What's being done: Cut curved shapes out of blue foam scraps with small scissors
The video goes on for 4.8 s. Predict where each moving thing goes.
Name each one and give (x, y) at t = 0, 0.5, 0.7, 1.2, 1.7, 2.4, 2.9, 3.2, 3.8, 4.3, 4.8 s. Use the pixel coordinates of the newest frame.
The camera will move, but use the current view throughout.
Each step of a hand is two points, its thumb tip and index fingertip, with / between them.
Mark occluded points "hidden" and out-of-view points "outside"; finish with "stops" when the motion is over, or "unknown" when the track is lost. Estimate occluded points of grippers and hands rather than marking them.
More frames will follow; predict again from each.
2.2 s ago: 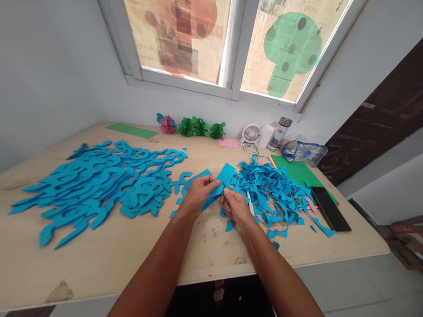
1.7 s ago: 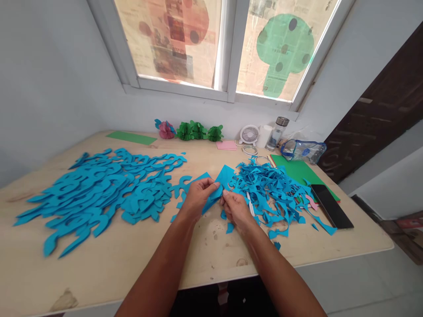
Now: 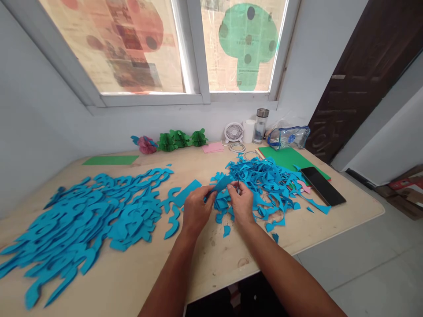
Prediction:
blue foam strip: (221, 184) (222, 185) (223, 183) (222, 183) (213, 184) (224, 188) (220, 193) (214, 196) (201, 190) (199, 190) (204, 189)
small dark scissors: (238, 188) (243, 182) (246, 182) (242, 183) (232, 184) (241, 182) (233, 186) (229, 186) (213, 193) (212, 196) (217, 200)
left hand: (216, 192)/(218, 189) (210, 187)/(211, 181) (216, 192)/(215, 180) (216, 194)/(218, 181) (208, 186)/(213, 187) (217, 202)/(226, 185) (218, 194)/(220, 191) (214, 190)/(212, 196) (201, 185)/(199, 189) (197, 184)/(194, 186) (206, 187)/(201, 189)
right hand: (227, 185)/(230, 186) (232, 180)/(237, 182) (235, 180)/(239, 182) (232, 180)/(235, 183) (223, 184)/(221, 187) (235, 179)/(234, 187) (224, 187)/(225, 189) (222, 186)/(221, 189) (214, 192)/(213, 207) (212, 193)/(210, 206) (215, 190)/(216, 212)

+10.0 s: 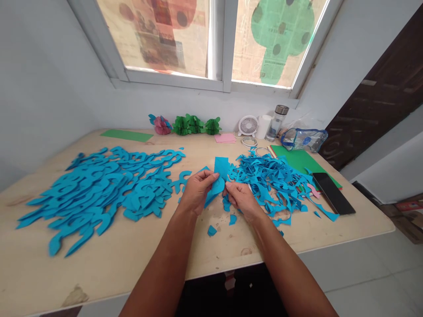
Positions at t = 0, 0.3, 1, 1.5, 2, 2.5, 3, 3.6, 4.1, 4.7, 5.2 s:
small dark scissors: (227, 188) (229, 190) (235, 196) (235, 196) (235, 197) (234, 197) (235, 199) stops
left hand: (221, 176)/(216, 180) (223, 178)/(216, 181) (228, 180)/(224, 184) (225, 178)/(224, 179) (225, 178)/(223, 178) (225, 177)/(223, 177) (227, 177)/(225, 179) (227, 178)/(225, 181) (227, 178)/(224, 181) (228, 178)/(225, 183) (225, 173)/(225, 178)

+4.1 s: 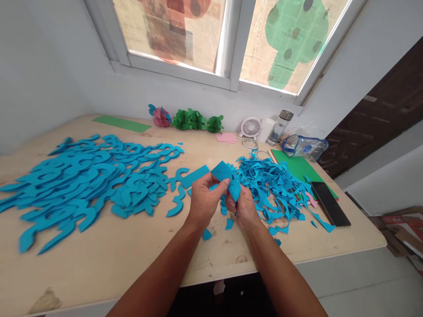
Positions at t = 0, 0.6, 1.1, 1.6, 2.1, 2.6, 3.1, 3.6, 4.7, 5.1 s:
blue foam strip: (227, 180) (228, 180) (226, 180) (227, 182) (226, 183) (224, 184) (224, 186) (221, 187) (219, 190) (217, 192)
small dark scissors: (236, 207) (236, 206) (235, 206) (235, 206) (235, 206) (233, 202) (233, 197) (230, 194) stops

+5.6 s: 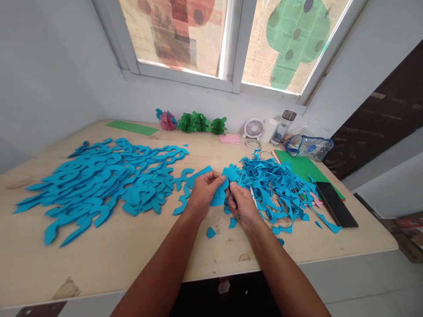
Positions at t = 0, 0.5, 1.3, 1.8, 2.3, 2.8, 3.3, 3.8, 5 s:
blue foam strip: (220, 191) (224, 192) (225, 193) (226, 193) (227, 194) (227, 193) (223, 196) (220, 197) (218, 200)

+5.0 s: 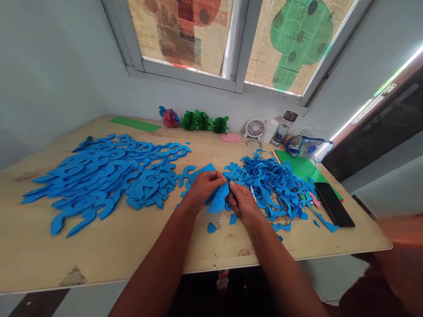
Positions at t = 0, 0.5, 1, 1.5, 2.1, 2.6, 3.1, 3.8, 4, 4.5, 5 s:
blue foam strip: (219, 196) (218, 197) (221, 194) (222, 194) (222, 194) (222, 194) (227, 191) (227, 173) (227, 174) (220, 170) (217, 172)
small dark scissors: (231, 191) (230, 191) (233, 186) (231, 189) (231, 190) (233, 185) (237, 182) (243, 178) (244, 180) (238, 189) (236, 191)
left hand: (228, 180)/(224, 186) (229, 182)/(225, 186) (229, 180)/(225, 186) (230, 178)/(226, 183) (229, 178)/(225, 184) (230, 178)/(225, 184) (229, 179)/(225, 181) (226, 175)/(221, 176) (231, 178)/(227, 181) (225, 171)/(224, 175) (230, 175)/(230, 181)
right hand: (230, 181)/(233, 198) (230, 182)/(233, 198) (233, 179)/(233, 195) (232, 180)/(233, 200) (232, 180)/(234, 201) (234, 178)/(234, 195) (227, 185)/(232, 189) (236, 179)/(237, 187) (234, 180)/(239, 187) (239, 177)/(231, 187) (235, 179)/(229, 188)

